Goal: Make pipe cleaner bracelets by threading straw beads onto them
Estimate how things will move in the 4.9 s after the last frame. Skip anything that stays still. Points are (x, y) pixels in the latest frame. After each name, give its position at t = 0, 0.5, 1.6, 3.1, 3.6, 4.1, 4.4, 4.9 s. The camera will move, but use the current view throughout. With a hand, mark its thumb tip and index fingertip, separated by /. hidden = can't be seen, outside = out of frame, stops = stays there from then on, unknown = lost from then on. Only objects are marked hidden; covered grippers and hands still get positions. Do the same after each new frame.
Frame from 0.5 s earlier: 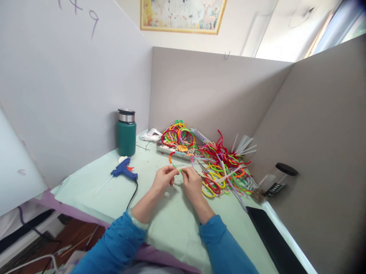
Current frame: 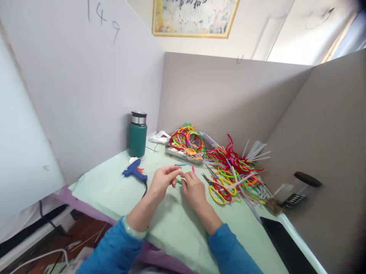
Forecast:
blue hot glue gun: (134, 170) (135, 167) (182, 177) stops
left hand: (182, 171)/(181, 169) (129, 149)/(126, 149) (169, 166)/(165, 166) (171, 169)/(168, 170) stops
right hand: (183, 180)/(179, 177) (137, 177)/(138, 170) (178, 182)/(174, 189) (178, 182)/(177, 193) (177, 182)/(178, 197) stops

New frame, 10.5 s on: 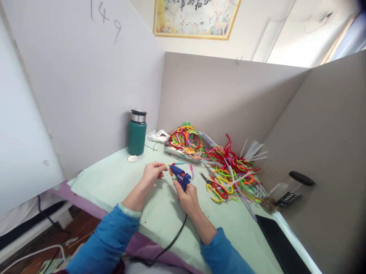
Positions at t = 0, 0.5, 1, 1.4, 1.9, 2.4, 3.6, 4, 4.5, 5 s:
blue hot glue gun: (180, 176) (181, 175) (180, 175) (180, 175) (179, 175) (190, 172) (190, 172) (188, 173) (186, 173) (183, 175)
left hand: (169, 166)/(167, 168) (168, 166)/(166, 168) (169, 167)/(167, 168) (169, 166)/(166, 168) (169, 167)/(166, 168) (176, 173)/(174, 174) (179, 178)/(176, 179) (179, 178)/(176, 180) (169, 166)/(167, 168) (170, 167)/(168, 168)

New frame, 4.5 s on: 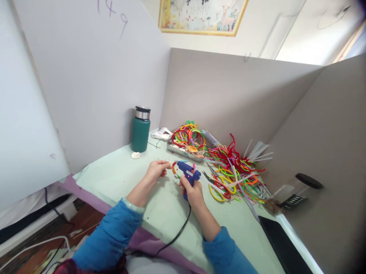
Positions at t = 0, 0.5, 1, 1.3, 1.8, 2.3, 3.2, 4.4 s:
blue hot glue gun: (189, 171) (186, 173) (186, 173) (186, 173) (186, 173) (186, 173) (185, 173) (136, 169)
small pale yellow bead: hidden (171, 166) (171, 166) (171, 166) (171, 166) (171, 166) (171, 166) (139, 142)
left hand: (172, 164)/(170, 165) (173, 164)/(171, 166) (173, 165)/(171, 166) (173, 164)/(171, 166) (173, 164)/(170, 165) (173, 164)/(170, 166) (173, 164)/(171, 166) (141, 145)/(140, 146)
right hand: (181, 175)/(180, 185) (178, 177)/(180, 192) (178, 177)/(181, 193) (179, 177)/(181, 194) (178, 177)/(175, 183) (179, 177)/(176, 176) (179, 178)/(176, 179) (139, 168)/(144, 165)

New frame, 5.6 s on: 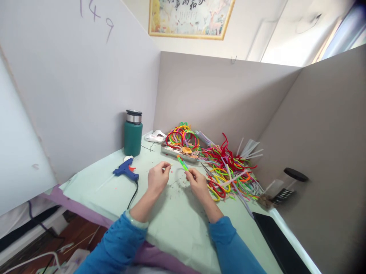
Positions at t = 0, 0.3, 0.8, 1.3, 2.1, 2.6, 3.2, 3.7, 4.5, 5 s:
multicolored pipe cleaner loop: (183, 164) (180, 168) (180, 167) (181, 166) (179, 163) (181, 164) (183, 174) stops
blue hot glue gun: (125, 169) (125, 169) (125, 169) (125, 169) (125, 169) (125, 169) (115, 172) (128, 171) (196, 166) (186, 170)
left hand: (171, 167)/(172, 167) (174, 168)/(177, 168) (177, 170)/(179, 171) (177, 168)/(176, 167) (184, 170)/(181, 172) (166, 160)/(165, 163) (140, 163)/(140, 163) (123, 173)/(119, 172) (167, 177)/(167, 175) (170, 169)/(166, 168)
right hand: (187, 172)/(186, 176) (183, 174)/(182, 178) (184, 173)/(182, 179) (184, 172)/(183, 177) (184, 173)/(181, 176) (189, 172)/(186, 175) (192, 182)/(184, 178) (139, 183)/(141, 176) (190, 173)/(190, 171) (181, 176)/(181, 175)

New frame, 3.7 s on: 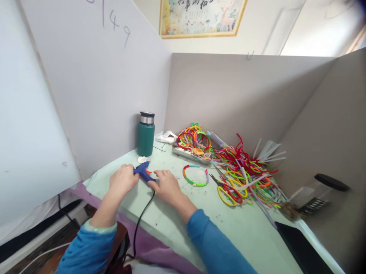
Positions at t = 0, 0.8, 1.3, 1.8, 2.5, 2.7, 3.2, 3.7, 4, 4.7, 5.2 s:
blue hot glue gun: (143, 170) (212, 169) (202, 172) (197, 176) (197, 176) (197, 176) (195, 177) (193, 178) (197, 175) (139, 171) (140, 170)
small lilac bead: hidden hidden hidden (180, 168) (181, 169) (181, 169) (180, 170) (180, 169) (179, 168) (153, 144) (214, 165)
left hand: (138, 173)/(134, 172) (179, 178)/(180, 176) (183, 170)/(179, 169) (182, 168)/(178, 170) (183, 168)/(179, 170) (182, 168)/(179, 170) (183, 168)/(179, 170) (183, 168)/(179, 170) (181, 166)/(176, 168) (156, 146)/(152, 149) (218, 165)/(210, 169)
right hand: (153, 183)/(154, 176) (204, 175)/(204, 173) (196, 178)/(194, 177) (192, 180)/(189, 189) (191, 181)/(192, 192) (191, 181)/(191, 193) (190, 182)/(190, 192) (188, 184)/(189, 187) (192, 179)/(194, 180) (141, 177)/(148, 170) (203, 183)/(198, 182)

